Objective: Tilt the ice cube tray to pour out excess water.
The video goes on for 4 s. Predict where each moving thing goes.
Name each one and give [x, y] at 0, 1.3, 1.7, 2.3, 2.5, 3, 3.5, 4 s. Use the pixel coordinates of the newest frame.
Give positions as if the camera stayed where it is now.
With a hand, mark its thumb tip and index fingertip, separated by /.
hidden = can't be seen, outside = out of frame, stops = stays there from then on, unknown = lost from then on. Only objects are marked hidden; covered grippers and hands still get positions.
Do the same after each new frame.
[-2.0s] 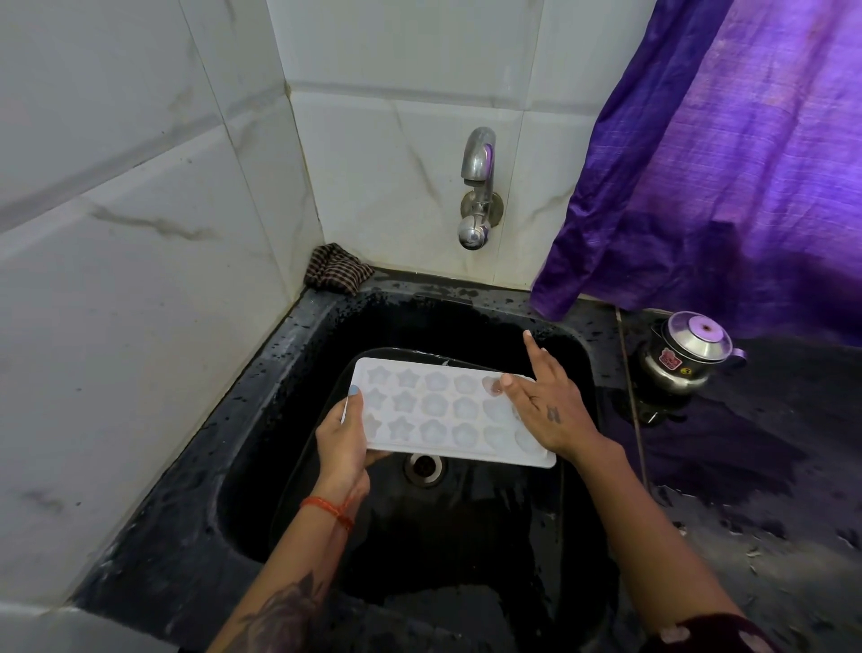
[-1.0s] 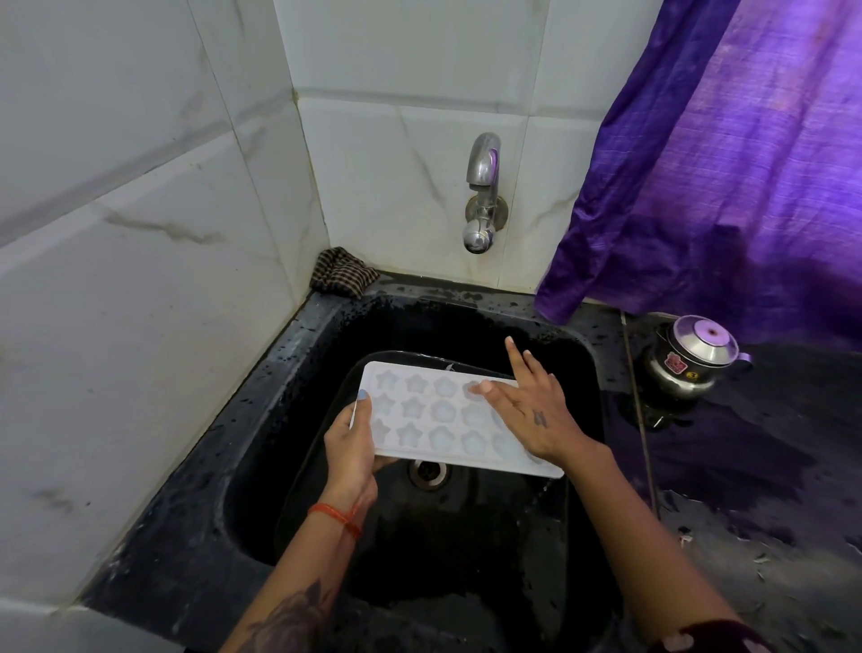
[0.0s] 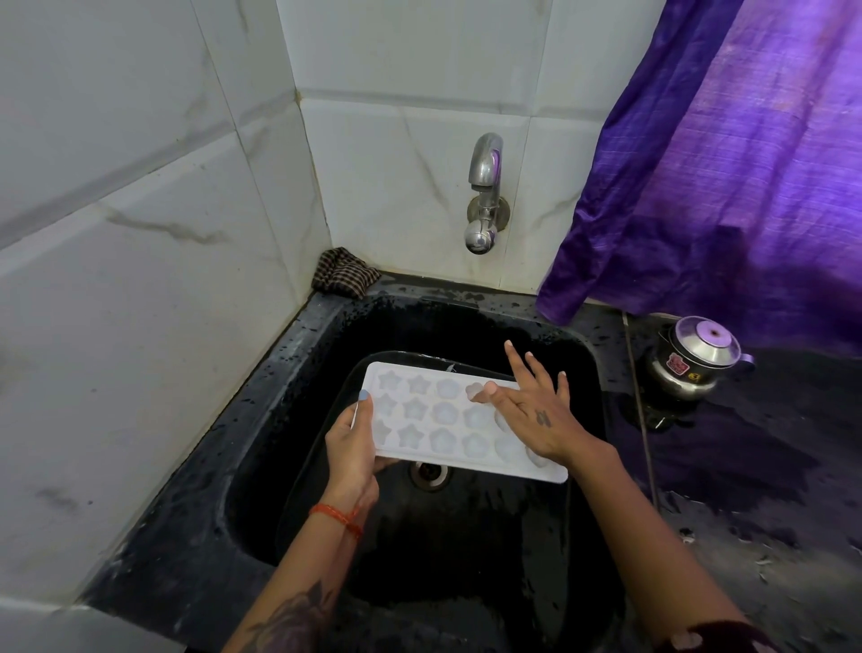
left hand: [365, 388]/[382, 398] [371, 385]/[389, 397] [372, 385]/[390, 397] [376, 387]/[395, 399] [377, 386]/[393, 398] [382, 387]/[399, 398] stops
right hand: [489, 383]/[467, 398] [460, 388]/[445, 389] [457, 388]/[442, 385] [459, 387]/[448, 385] [455, 385]/[442, 386] [427, 389]/[419, 383] [427, 391]/[424, 388] [427, 392]/[427, 391]

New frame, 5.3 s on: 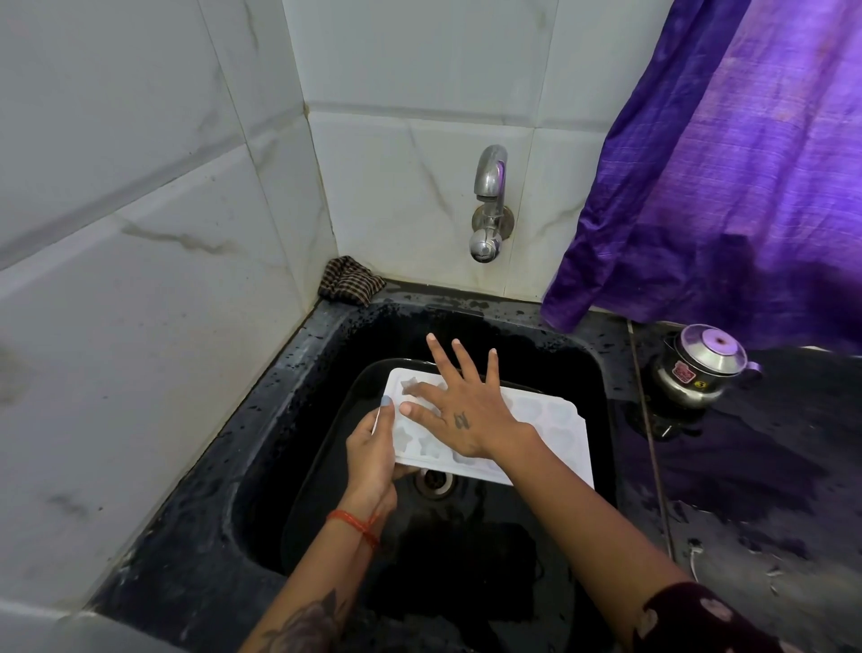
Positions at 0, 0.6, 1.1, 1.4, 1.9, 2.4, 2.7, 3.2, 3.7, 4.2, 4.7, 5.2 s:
white plastic ice cube tray: [486, 429] [462, 421] [450, 415] stops
left hand: [391, 397]/[409, 406] [370, 394]/[385, 405] [356, 392]/[370, 401] [355, 393]/[370, 401] [357, 394]/[368, 400] [357, 395]/[371, 402] [356, 391]/[370, 399] [356, 391]/[369, 399] [359, 392]/[372, 400] stops
right hand: [401, 402]/[402, 387] [475, 398]/[474, 376] [517, 426]/[515, 412] [522, 424]/[507, 412] [520, 410]/[509, 405] [534, 411]/[513, 407] [524, 403]/[511, 411] [528, 405]/[509, 406] [523, 398]/[498, 404] [507, 406]/[490, 415] stops

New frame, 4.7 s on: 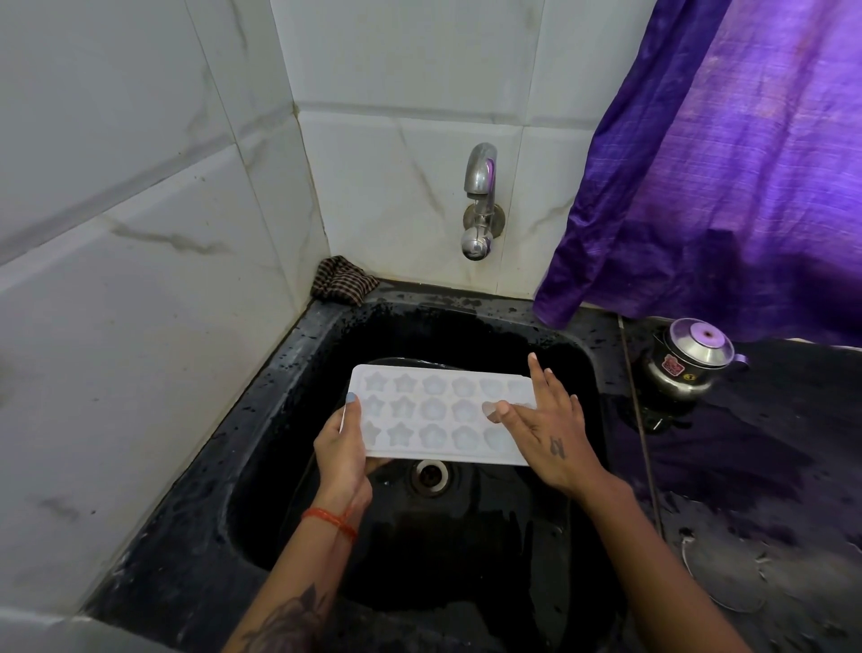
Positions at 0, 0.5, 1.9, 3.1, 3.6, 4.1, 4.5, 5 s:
white plastic ice cube tray: [448, 415] [448, 413] [454, 420] [464, 421] [465, 421] [469, 423] [475, 428] [477, 428]
left hand: [358, 391]/[371, 399] [357, 390]/[370, 401] [361, 395]/[375, 404] [370, 392]/[386, 400] [370, 393]/[386, 403] [375, 395]/[392, 401] [379, 398]/[396, 405] [381, 393]/[398, 403]
right hand: [506, 401]/[482, 407] [503, 402]/[482, 411] [467, 411]/[456, 419] [443, 417]/[438, 414] [450, 416]/[438, 416] [424, 420]/[412, 407] [420, 420]/[415, 420] [424, 418]/[416, 419]

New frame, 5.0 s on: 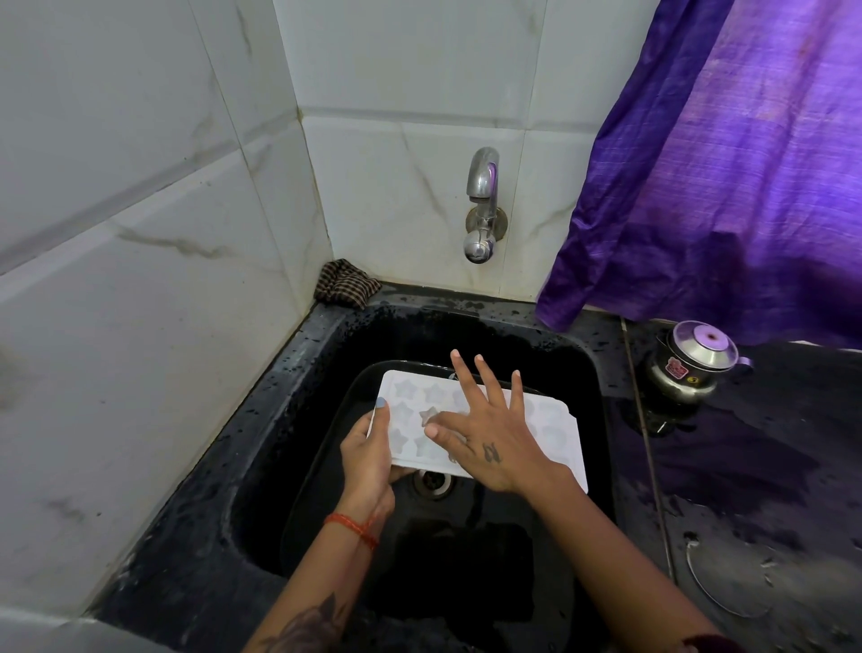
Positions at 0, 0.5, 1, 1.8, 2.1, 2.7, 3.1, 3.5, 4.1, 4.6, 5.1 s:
white plastic ice cube tray: [480, 431] [485, 431] [487, 433] [460, 415] [452, 408] stops
left hand: [384, 395]/[401, 406] [392, 395]/[411, 404] [392, 398]/[411, 408] [368, 389]/[381, 399] [358, 387]/[371, 396] [353, 384]/[368, 395] stops
right hand: [427, 421]/[419, 421] [407, 420]/[397, 410] [399, 420]/[396, 414] [486, 428]/[477, 397] [515, 439]/[525, 432] [508, 446]/[522, 444] [509, 448]/[511, 432] [511, 445]/[521, 433] [490, 449]/[481, 428] [489, 440]/[494, 430] [489, 445]/[494, 439]

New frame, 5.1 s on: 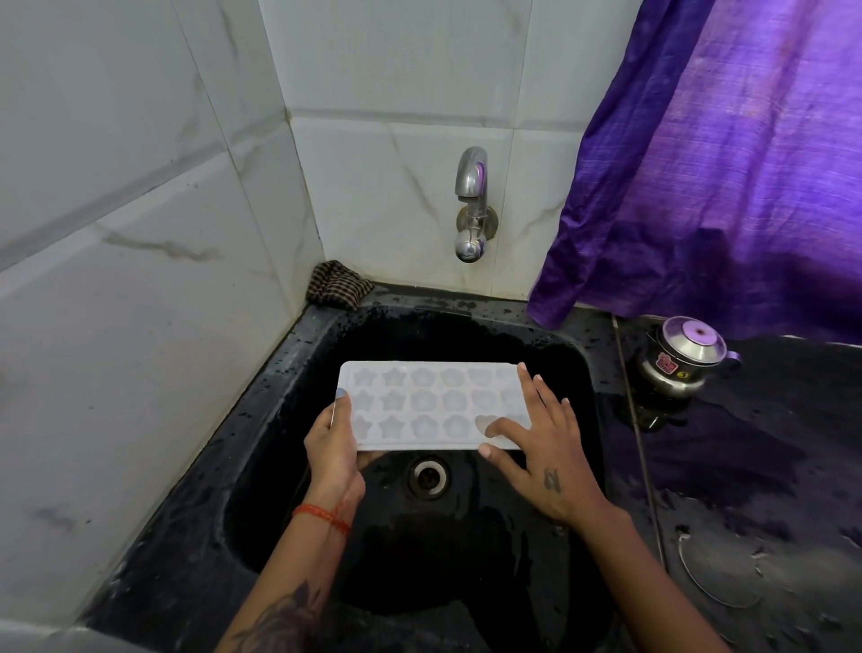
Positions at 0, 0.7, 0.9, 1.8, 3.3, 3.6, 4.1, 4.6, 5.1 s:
white plastic ice cube tray: [439, 405] [444, 409] [446, 409] [456, 411] [466, 416] [469, 417] [471, 417] [479, 419] [470, 417]
left hand: [344, 387]/[356, 395] [351, 390]/[364, 398] [353, 389]/[366, 398] [360, 388]/[375, 396] [369, 391]/[385, 399] [370, 392]/[386, 401] [373, 391]/[389, 399] [381, 396]/[397, 402] [378, 395]/[393, 407]
right hand: [482, 443]/[487, 437] [459, 441]/[452, 435] [461, 441]/[462, 442] [438, 448]/[437, 432] [408, 448]/[409, 436] [407, 449]/[409, 442] [411, 445]/[413, 434] [384, 445]/[376, 432] [377, 470]/[376, 408]

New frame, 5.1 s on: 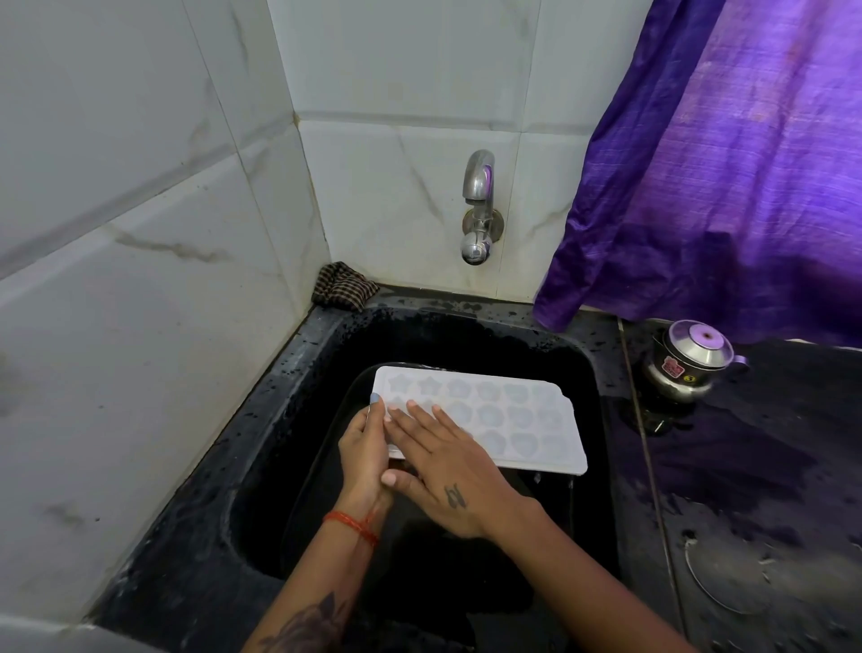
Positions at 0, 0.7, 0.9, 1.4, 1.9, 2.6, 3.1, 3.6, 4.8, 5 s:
white plastic ice cube tray: [475, 419] [467, 415] [462, 413] [460, 417] [474, 420] [472, 421] [468, 418] [486, 427] [501, 414] [500, 407]
left hand: [384, 397]/[399, 408] [372, 392]/[386, 398] [368, 391]/[382, 399] [368, 398]/[382, 405] [364, 396]/[394, 404] [363, 395]/[393, 401] [361, 396]/[388, 404] [400, 442]/[409, 441] [426, 458]/[437, 452] [425, 457]/[438, 444]
right hand: [383, 471]/[382, 410] [472, 408]/[494, 360] [500, 411]/[531, 366] [483, 445]/[497, 425] [374, 469]/[372, 410] [452, 403]/[454, 371] [534, 416]/[560, 392] [552, 425]/[560, 404] [549, 390]/[558, 366] [549, 387]/[556, 362]

